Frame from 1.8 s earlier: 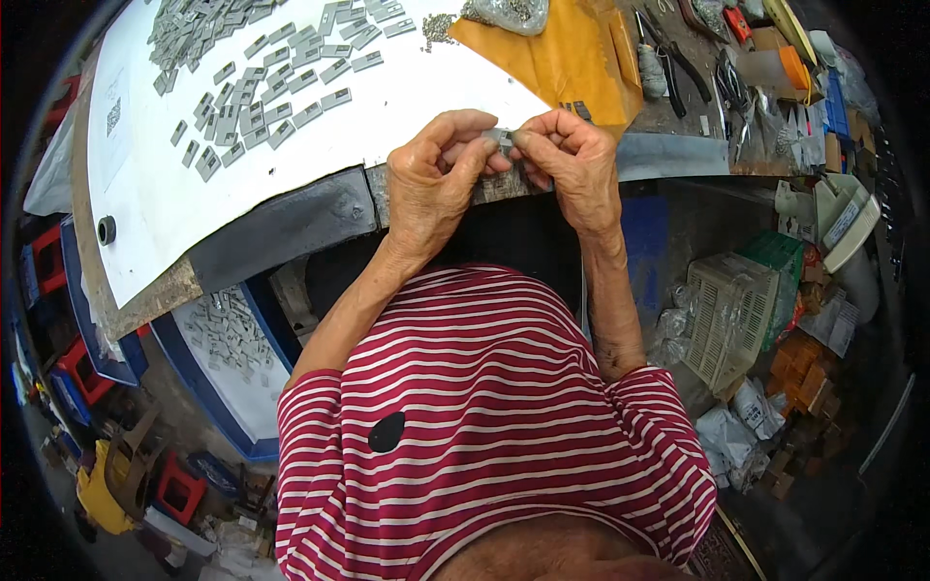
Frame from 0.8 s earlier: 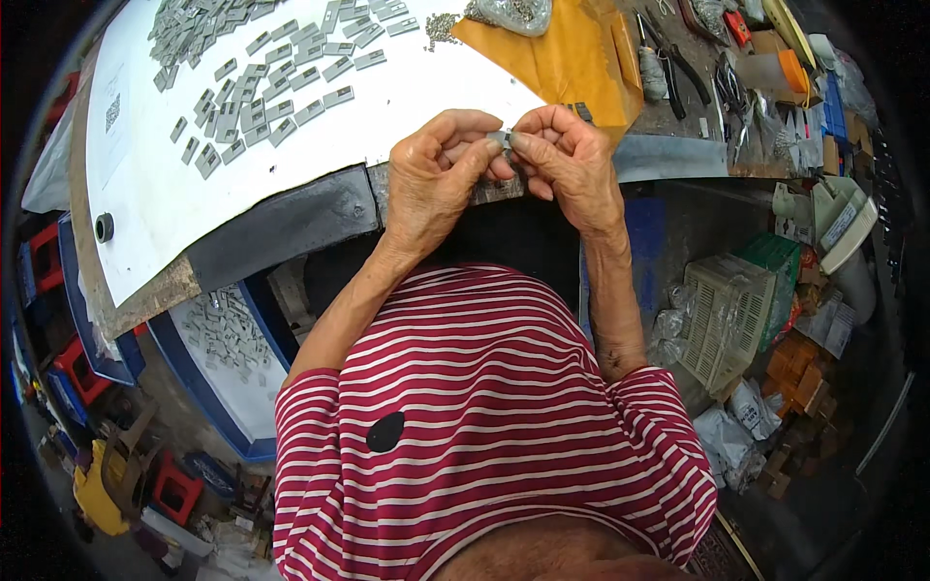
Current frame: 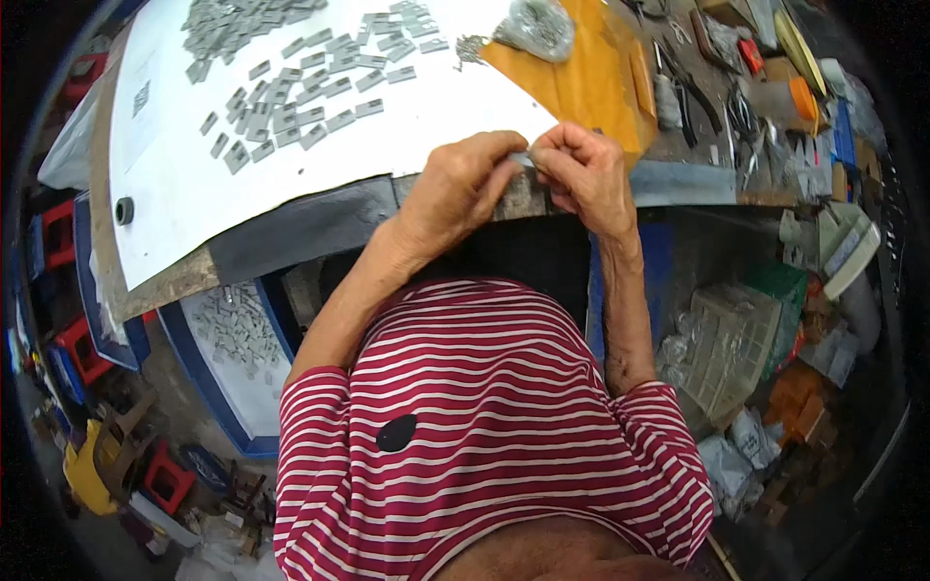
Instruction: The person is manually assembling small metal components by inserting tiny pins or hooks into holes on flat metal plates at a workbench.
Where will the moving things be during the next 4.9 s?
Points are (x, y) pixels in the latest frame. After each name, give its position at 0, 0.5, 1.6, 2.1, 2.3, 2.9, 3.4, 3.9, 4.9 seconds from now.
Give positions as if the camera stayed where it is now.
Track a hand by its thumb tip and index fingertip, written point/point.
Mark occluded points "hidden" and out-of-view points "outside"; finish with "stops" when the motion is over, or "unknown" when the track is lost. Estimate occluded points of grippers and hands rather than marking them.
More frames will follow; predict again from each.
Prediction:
gray rectangular metal plate: (522, 157) (502, 158) (235, 82) hidden hidden hidden (232, 87) stops
gray rectangular metal plate: hidden hidden hidden hidden hidden (217, 59) (356, 64) (458, 128) (457, 134)
left hand: (515, 168)/(525, 147) (489, 171)/(493, 150) (235, 89)/(231, 82) (247, 44)/(237, 43) (235, 41)/(229, 42) (238, 42)/(229, 41) (347, 83)/(341, 66) (452, 141)/(446, 123) (452, 146)/(445, 127)
right hand: (537, 153)/(536, 158) (513, 144)/(511, 154) (551, 136)/(538, 138) (592, 134)/(581, 134) (635, 127)/(628, 123) (602, 141)/(604, 132) (592, 140)/(597, 133) (591, 144)/(597, 145) (603, 128)/(605, 122)

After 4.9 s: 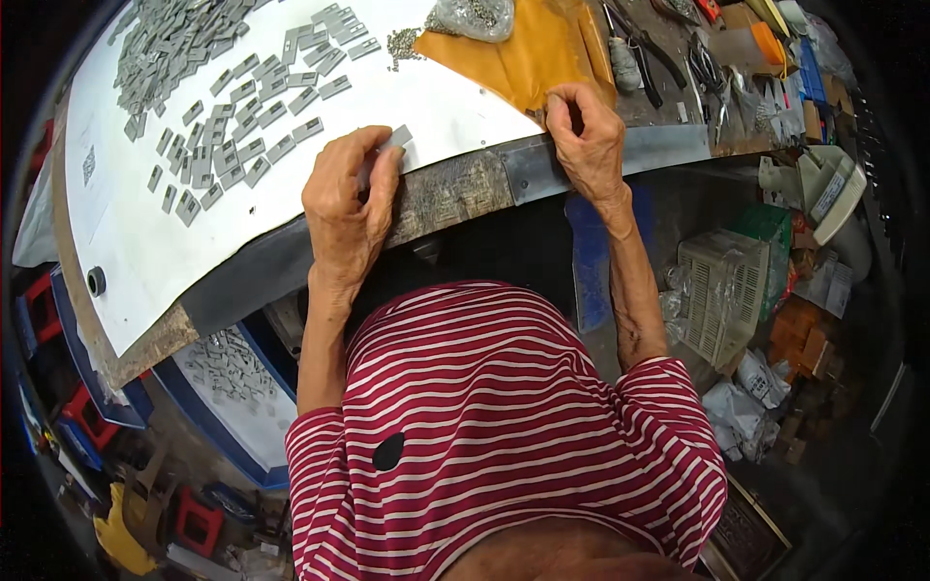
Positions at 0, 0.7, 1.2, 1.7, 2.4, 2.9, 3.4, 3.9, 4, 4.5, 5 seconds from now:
gray rectangular metal plate: (397, 139) (396, 140) (396, 141) (397, 142) (399, 144) (397, 141) (396, 146) (418, 142) (422, 139) (437, 117) (454, 120)
tiny metal clip insert: hidden hidden hidden hidden (563, 103) (565, 75) (557, 74) (550, 79) (546, 79) (519, 88) (468, 115)
right hand: (555, 100)/(557, 94) (550, 119)/(553, 108) (551, 113)/(553, 102) (538, 110)/(548, 103) (568, 96)/(572, 93) (571, 75)/(567, 77) (568, 73)/(560, 68) (553, 79)/(553, 69) (552, 81)/(549, 71) (527, 87)/(521, 81) (477, 116)/(465, 106)

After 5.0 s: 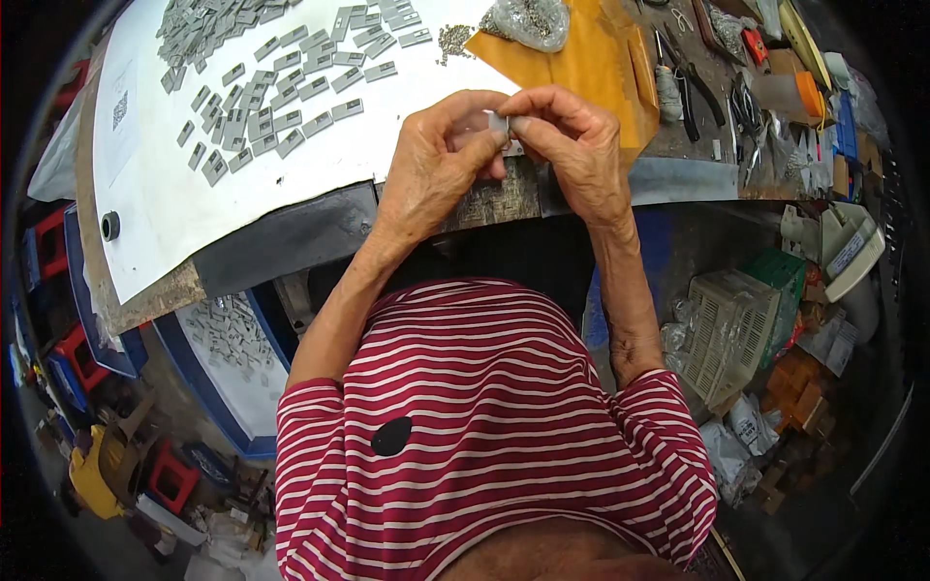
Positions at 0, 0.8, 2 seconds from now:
left hand: (502, 128)/(510, 108) (472, 107)/(473, 109) (481, 119)/(482, 120)

